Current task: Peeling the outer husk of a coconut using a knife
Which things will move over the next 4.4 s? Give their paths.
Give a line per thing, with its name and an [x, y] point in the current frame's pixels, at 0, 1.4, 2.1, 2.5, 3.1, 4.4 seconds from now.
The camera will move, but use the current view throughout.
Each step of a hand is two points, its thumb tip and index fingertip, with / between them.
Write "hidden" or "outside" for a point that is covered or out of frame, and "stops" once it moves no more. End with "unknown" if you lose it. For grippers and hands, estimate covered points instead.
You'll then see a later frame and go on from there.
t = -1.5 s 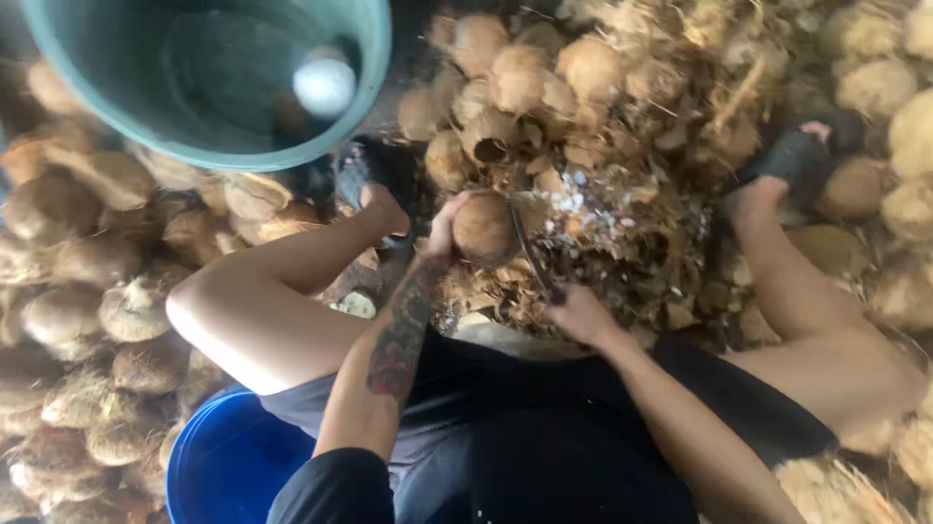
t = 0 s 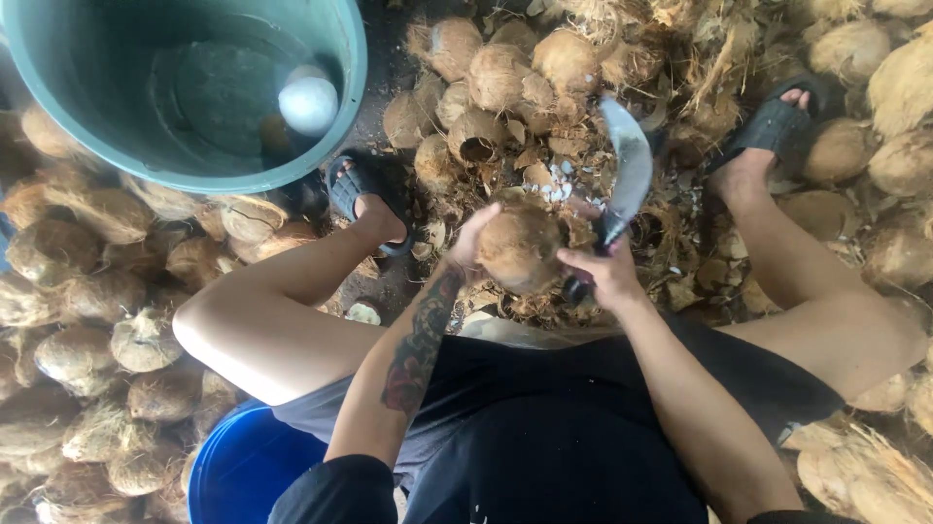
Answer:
brown coconut: [519, 245] [511, 235] [498, 217] [461, 199] [472, 218] [482, 219]
curved machete knife: [621, 189] [624, 207] [574, 185] [567, 235] [527, 251] [593, 228]
left hand: [504, 194]/[537, 206] [484, 212]/[503, 202] [462, 180]/[494, 182] [410, 183]/[453, 165] [445, 189]/[468, 192] [453, 186]/[475, 193]
right hand: [550, 253]/[570, 208] [595, 221]/[642, 197] [529, 230]/[544, 228] [538, 288]/[550, 286] [514, 322]/[539, 355] [547, 327]/[553, 347]

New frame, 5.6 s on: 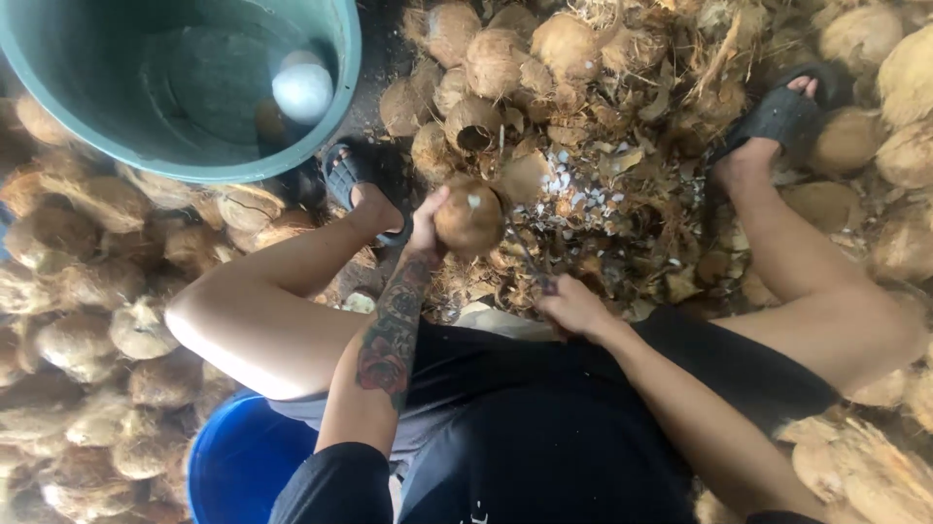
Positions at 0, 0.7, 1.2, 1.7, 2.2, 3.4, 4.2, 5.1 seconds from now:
brown coconut: [468, 218] [471, 226] [465, 213] [467, 208] [468, 214] [457, 208] [459, 202] [479, 221]
curved machete knife: [531, 262] [554, 254] [555, 272] [596, 278] [684, 314] [737, 252] [543, 287] [663, 235]
left hand: [446, 183]/[470, 182] [449, 182]/[476, 191] [427, 182]/[456, 177] [433, 178]/[460, 180] [439, 180]/[467, 185] [439, 178]/[456, 181] [421, 178]/[448, 164] [447, 184]/[479, 189]
right hand: [535, 313]/[548, 324] [558, 305]/[564, 310] [545, 300]/[548, 317] [535, 301]/[547, 302] [561, 327]/[579, 362] [568, 297]/[575, 314] [536, 306]/[546, 332] [559, 301]/[565, 324]

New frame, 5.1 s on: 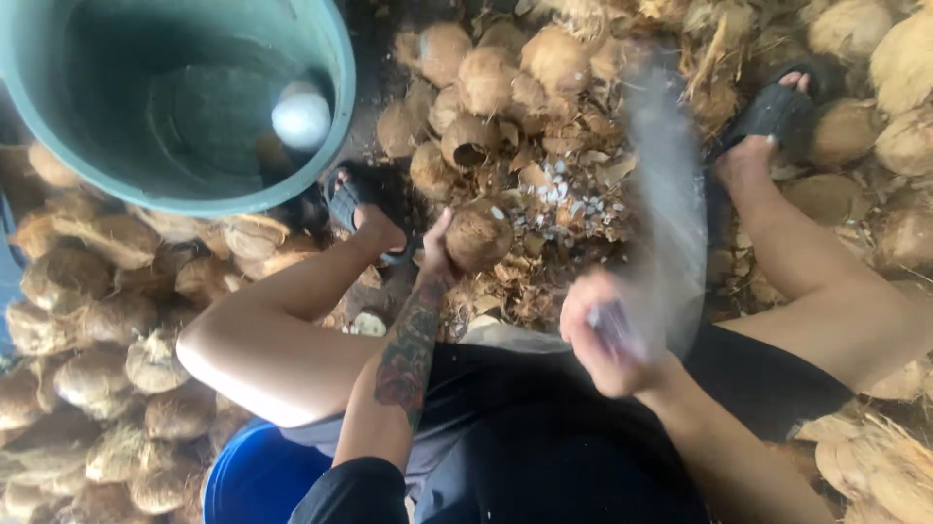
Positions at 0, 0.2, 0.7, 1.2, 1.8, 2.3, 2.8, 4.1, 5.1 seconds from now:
brown coconut: [478, 236] [470, 225] [458, 216] [465, 224] [461, 224] [466, 229] [456, 213] [479, 218] [463, 223]
curved machete knife: [659, 240] [532, 278] [521, 268] [556, 274] [549, 288] [553, 277] [668, 247] [736, 265] [562, 270]
left hand: [444, 202]/[476, 204] [440, 200]/[463, 193] [427, 191]/[453, 177] [427, 190]/[459, 188] [417, 201]/[446, 198] [432, 201]/[457, 204] [411, 201]/[441, 188] [451, 200]/[471, 192] [425, 200]/[453, 189]
right hand: [561, 313]/[569, 335] [542, 309]/[558, 320] [509, 350]/[517, 355] [546, 311]/[557, 323] [537, 320]/[550, 332] [531, 311]/[542, 318] [551, 352]/[559, 355] [564, 338]/[580, 340] [557, 321]/[563, 333]

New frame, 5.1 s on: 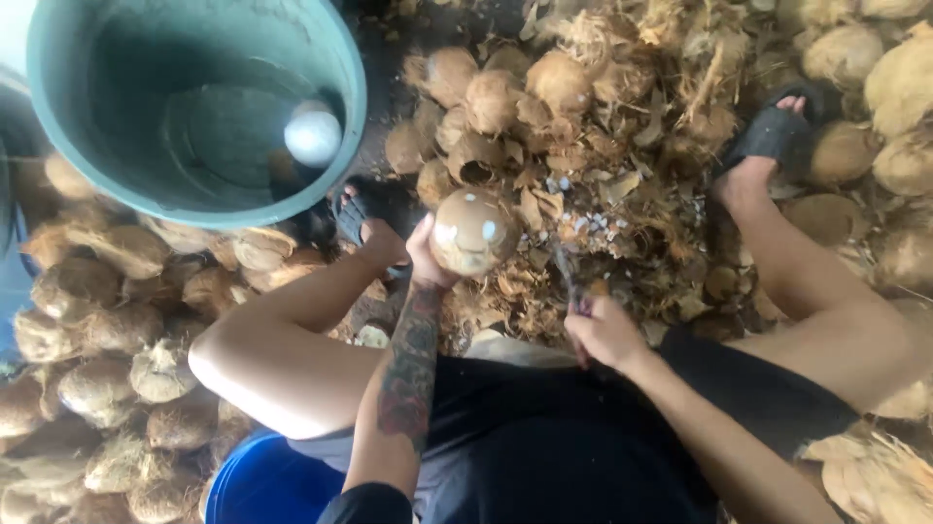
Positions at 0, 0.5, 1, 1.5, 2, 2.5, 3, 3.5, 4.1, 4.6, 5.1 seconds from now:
curved machete knife: [570, 279] [566, 296] [557, 286] [770, 224] [591, 236] [568, 268] [535, 282] [528, 272] [518, 266] [657, 366] [710, 339]
left hand: [435, 208]/[462, 197] [441, 203]/[468, 196] [458, 206]/[475, 205] [431, 208]/[464, 199] [419, 202]/[455, 191] [419, 204]/[455, 189] [443, 200]/[470, 198] [427, 199]/[459, 194] [431, 199]/[462, 197] [445, 197]/[456, 197] [446, 201]/[475, 198]
right hand: [564, 330]/[570, 342] [551, 330]/[558, 336] [553, 329]/[571, 336] [586, 336]/[598, 332] [565, 316]/[569, 340] [564, 321]/[568, 334] [547, 331]/[562, 347] [534, 328]/[552, 335] [542, 317]/[552, 323] [549, 335]/[560, 335] [538, 319]/[553, 328]

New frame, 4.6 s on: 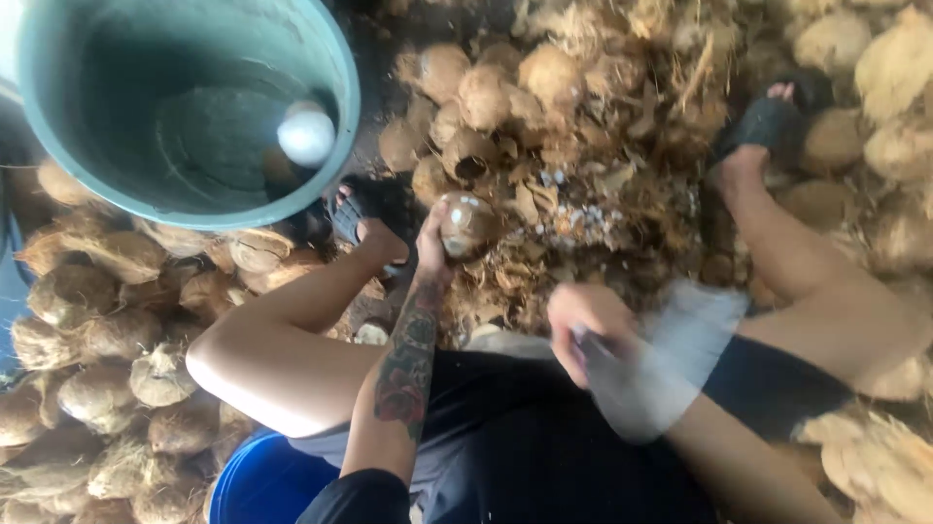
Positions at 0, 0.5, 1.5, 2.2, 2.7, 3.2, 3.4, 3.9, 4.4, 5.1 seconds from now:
brown coconut: [468, 226] [479, 239] [480, 234] [485, 239] [466, 235] [475, 242] [470, 245] [472, 225] [458, 235] [467, 237]
curved machete knife: [659, 364] [712, 335] [515, 267] [533, 281] [760, 316] [613, 236] [666, 375] [540, 283] [643, 318] [520, 295]
left hand: [446, 201]/[457, 201] [447, 205]/[476, 201] [461, 205]/[471, 197] [460, 206]/[484, 207] [435, 203]/[464, 206] [442, 215]/[457, 209] [445, 217]/[465, 217] [433, 209]/[457, 197] [419, 218]/[450, 211] [433, 211]/[455, 205]
right hand: [552, 335]/[562, 335] [541, 318]/[556, 327] [539, 331]/[554, 342] [555, 336]/[563, 341] [560, 326]/[568, 336] [561, 330]/[566, 342] [550, 328]/[555, 338] [527, 343]/[532, 349] [548, 337]/[556, 341] [527, 332]/[538, 337]

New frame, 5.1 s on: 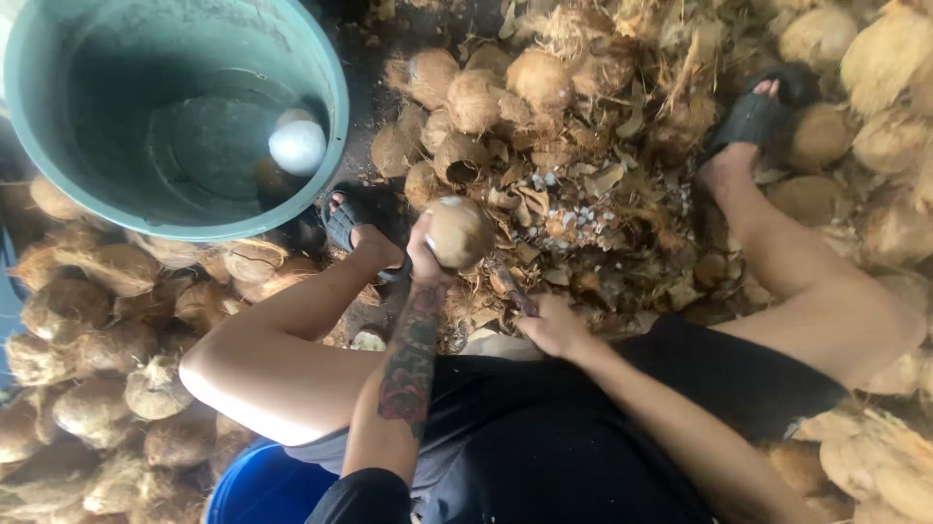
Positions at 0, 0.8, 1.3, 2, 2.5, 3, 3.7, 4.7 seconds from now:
brown coconut: [459, 231] [464, 237] [464, 232] [459, 223] [469, 232] [474, 224] [462, 222] [469, 207]
curved machete knife: [515, 288] [536, 272] [526, 271] [525, 267] [723, 381] [635, 226] [656, 331] [524, 265]
left hand: [424, 206]/[446, 200] [425, 208]/[451, 197] [428, 209]/[445, 202] [417, 204]/[446, 193] [443, 203]/[459, 211] [442, 200]/[469, 210] [429, 200]/[455, 202] [423, 194]/[451, 185]
right hand: [523, 325]/[534, 330] [541, 327]/[548, 342] [532, 323]/[535, 330] [537, 327]/[555, 332] [546, 319]/[563, 325] [546, 298]/[553, 325] [540, 309]/[549, 311] [517, 325]/[528, 334]

